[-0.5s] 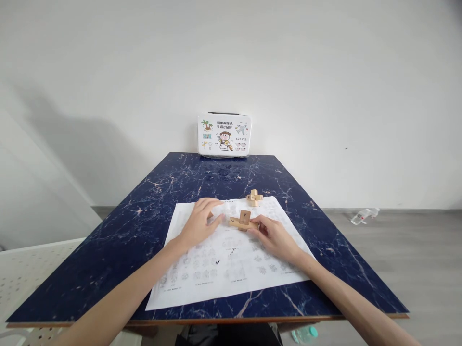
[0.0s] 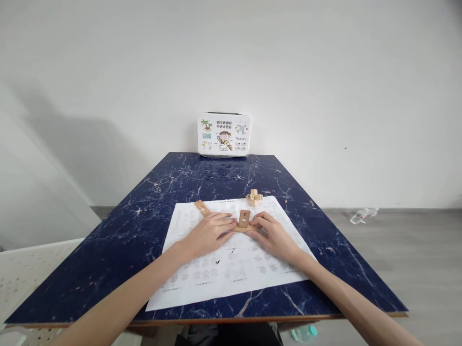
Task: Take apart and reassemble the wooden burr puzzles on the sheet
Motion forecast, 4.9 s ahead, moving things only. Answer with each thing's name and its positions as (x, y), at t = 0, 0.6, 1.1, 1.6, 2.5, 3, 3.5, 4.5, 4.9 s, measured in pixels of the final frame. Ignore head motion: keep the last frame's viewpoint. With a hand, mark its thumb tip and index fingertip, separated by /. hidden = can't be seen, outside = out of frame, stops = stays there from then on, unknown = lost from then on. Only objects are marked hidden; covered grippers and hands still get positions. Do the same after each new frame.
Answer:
flat wooden slat with cutout: (203, 208) (203, 208) (203, 208) (203, 208) (203, 208) (203, 208) (203, 208) (196, 212) (190, 209)
flat notched wooden slat: (244, 219) (243, 221) (242, 220) (235, 219) (227, 220) (197, 205) (194, 212) hidden hidden
flat slotted wooden slat: (243, 230) (242, 231) (240, 232) (238, 239) (227, 264) (240, 225) (219, 203) (203, 208) (193, 204)
left hand: (233, 233)/(241, 227) (231, 234)/(240, 229) (236, 235)/(238, 231) (239, 228)/(233, 238) (230, 211)/(220, 225) (197, 200)/(190, 212) (192, 205)/(186, 206) (206, 211)/(203, 203) (198, 207)/(191, 200)
right hand: (250, 232)/(250, 228) (250, 233)/(249, 230) (250, 234)/(246, 230) (248, 241)/(242, 239) (241, 262)/(232, 262) (249, 230)/(246, 231) (226, 205)/(225, 206) (231, 215)/(225, 217) (259, 193)/(260, 191)

